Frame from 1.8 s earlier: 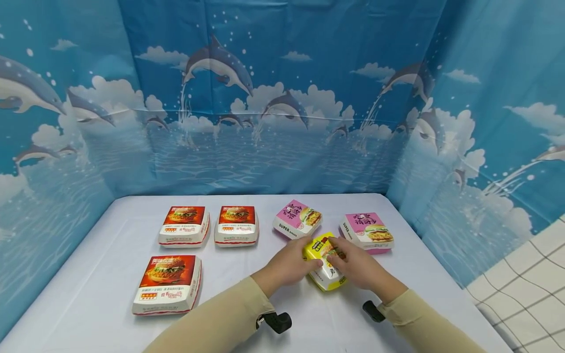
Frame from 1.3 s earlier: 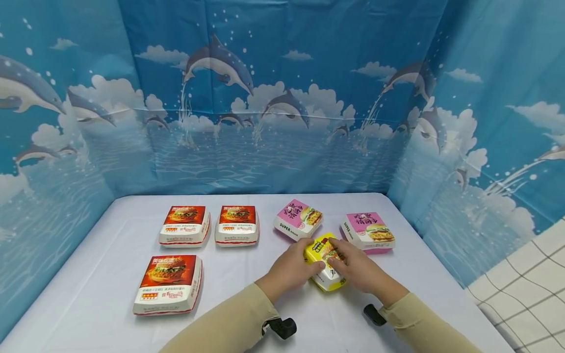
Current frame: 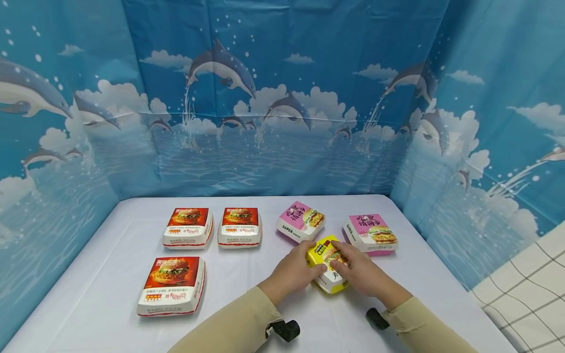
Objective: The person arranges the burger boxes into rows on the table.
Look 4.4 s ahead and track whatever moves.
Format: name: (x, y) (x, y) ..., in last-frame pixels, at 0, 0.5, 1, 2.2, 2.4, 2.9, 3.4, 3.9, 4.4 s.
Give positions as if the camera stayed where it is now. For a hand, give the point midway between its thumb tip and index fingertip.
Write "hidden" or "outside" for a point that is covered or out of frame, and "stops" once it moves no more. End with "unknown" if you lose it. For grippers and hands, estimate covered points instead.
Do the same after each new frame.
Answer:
yellow burger box: (328, 265) (328, 264) (321, 266) (284, 271) (278, 272) (263, 273) (255, 274) (251, 275) (247, 275)
left hand: (330, 255) (329, 253) (323, 254) (285, 258) (278, 258) (265, 257) (256, 257) (252, 258) (252, 262)
right hand: (337, 254) (338, 253) (335, 252) (299, 258) (293, 259) (280, 259) (269, 262) stops

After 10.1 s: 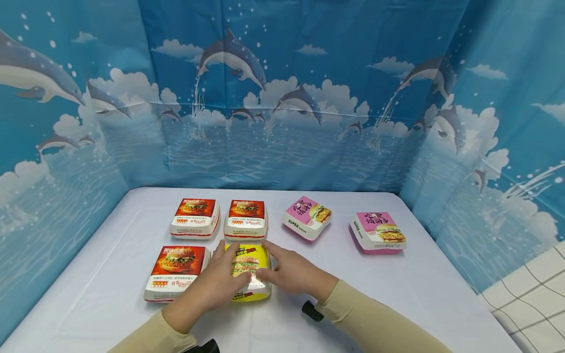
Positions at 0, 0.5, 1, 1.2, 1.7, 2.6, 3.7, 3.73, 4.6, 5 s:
left hand: (255, 257) (261, 250) (272, 238) (278, 232) (293, 220) (310, 209) (311, 216) stops
right hand: (266, 257) (276, 249) (295, 232) (303, 226) (320, 216) (328, 206) (325, 211) unknown

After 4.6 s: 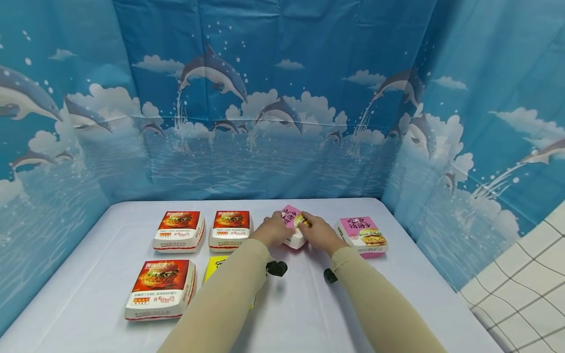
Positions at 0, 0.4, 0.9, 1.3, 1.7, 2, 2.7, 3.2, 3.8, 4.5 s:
right hand: (309, 218) (309, 219) (309, 220) (309, 221) (308, 222) (309, 222) (307, 225) (305, 227) (300, 227) (300, 228)

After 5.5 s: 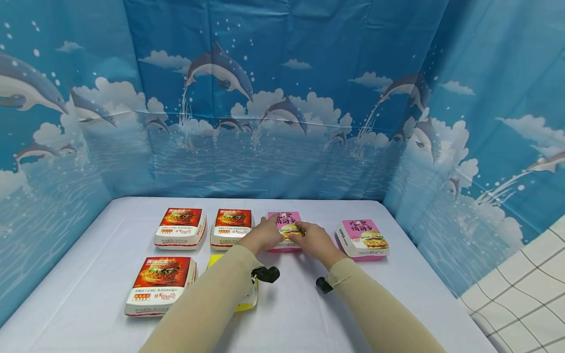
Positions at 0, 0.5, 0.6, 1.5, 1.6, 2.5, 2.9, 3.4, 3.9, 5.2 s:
left hand: (289, 226) (289, 226) (289, 226) (288, 225) (288, 225) (287, 224) (289, 222) (299, 217) (314, 218) (370, 235)
right hand: (301, 230) (301, 230) (301, 230) (303, 229) (303, 229) (305, 228) (309, 227) (321, 224) (341, 221) (385, 231)

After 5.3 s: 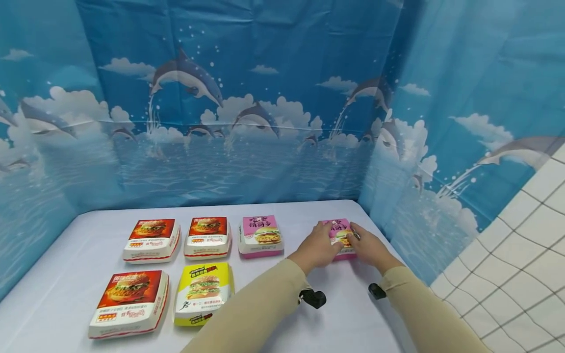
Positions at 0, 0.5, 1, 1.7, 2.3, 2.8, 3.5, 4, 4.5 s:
pink burger box: (338, 238) (336, 240) (336, 240) (336, 240) (336, 240) (336, 239) (337, 241) (334, 242) (327, 247)

